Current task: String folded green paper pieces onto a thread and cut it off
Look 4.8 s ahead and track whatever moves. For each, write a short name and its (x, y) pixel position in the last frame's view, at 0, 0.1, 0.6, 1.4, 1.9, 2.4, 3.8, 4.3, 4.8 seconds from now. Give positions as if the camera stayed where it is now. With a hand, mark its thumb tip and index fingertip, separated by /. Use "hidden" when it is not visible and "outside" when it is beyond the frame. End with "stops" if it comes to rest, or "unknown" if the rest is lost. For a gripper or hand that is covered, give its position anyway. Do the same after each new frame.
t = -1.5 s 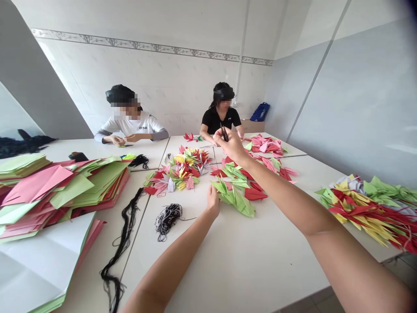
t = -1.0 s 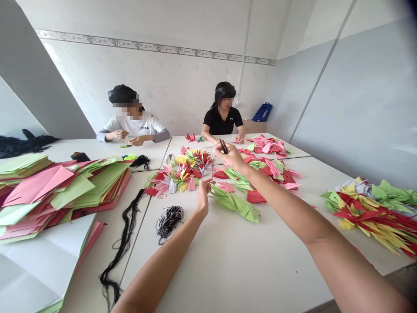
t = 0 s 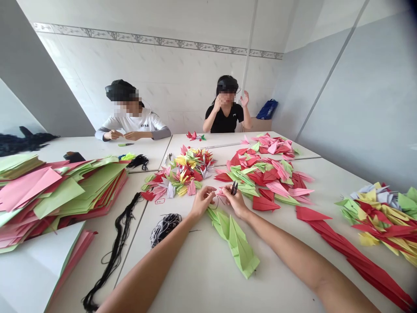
black thread snips: (235, 188) (234, 189) (235, 189) (235, 189) (235, 189) (235, 189) (235, 189) (249, 186) (240, 190)
right hand: (223, 187)/(223, 190) (222, 188)/(221, 191) (223, 189)/(223, 192) (223, 190)/(224, 194) (223, 191)/(223, 194) (223, 190)/(223, 194) (223, 190)/(224, 193) (241, 178)/(243, 181) (227, 190)/(230, 186)

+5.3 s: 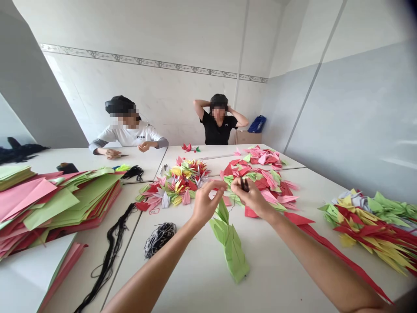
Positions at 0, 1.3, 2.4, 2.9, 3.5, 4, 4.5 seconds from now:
string of folded green paper pieces: (229, 240) (326, 245) (316, 228) (314, 260) (318, 247) (311, 248) (311, 248)
black thread snips: (244, 184) (390, 169) outside outside outside (235, 235) (216, 209)
left hand: (223, 188)/(226, 185) (303, 248)/(284, 211) (308, 245)/(297, 219) (286, 253)/(296, 240) (280, 244)/(295, 229) (205, 220)/(211, 207) (207, 220)/(211, 211)
right hand: (230, 185)/(236, 193) (341, 166)/(347, 176) (370, 169)/(374, 178) unknown

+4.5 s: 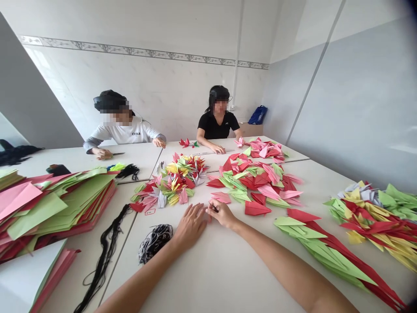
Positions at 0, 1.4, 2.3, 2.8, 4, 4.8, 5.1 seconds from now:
black thread snips: (214, 208) (217, 204) (224, 200) (219, 204) (216, 207) stops
black and white thread bundle: (155, 241) (198, 224) (196, 223) (196, 223) (196, 223) (200, 227) (200, 227)
left hand: (205, 219)/(209, 210) (204, 214)/(205, 201) (199, 201)/(198, 212) (202, 210)/(205, 208) (199, 212)/(200, 209) (206, 217)/(210, 205) (207, 215)/(211, 208)
right hand: (204, 209)/(210, 210) (209, 204)/(209, 207) (216, 198)/(216, 207) (209, 204)/(210, 207) (208, 207)/(205, 209) (207, 209)/(206, 212) (208, 206)/(209, 212)

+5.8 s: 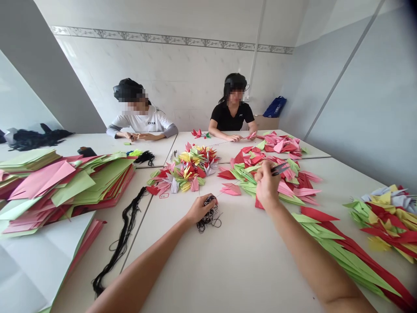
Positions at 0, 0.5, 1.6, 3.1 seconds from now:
black thread snips: (279, 169) outside (335, 191) (244, 190)
black and white thread bundle: (208, 213) (203, 212) (198, 216) (206, 193)
single length of dark thread: (238, 187) (274, 187) (192, 293) (223, 266)
left hand: (217, 199)/(216, 205) (214, 199)/(212, 205) (198, 238)/(204, 260) (205, 186)/(203, 192)
right hand: (263, 159)/(264, 169) (386, 150)/(390, 157) (292, 182)/(291, 190) (235, 188)/(235, 191)

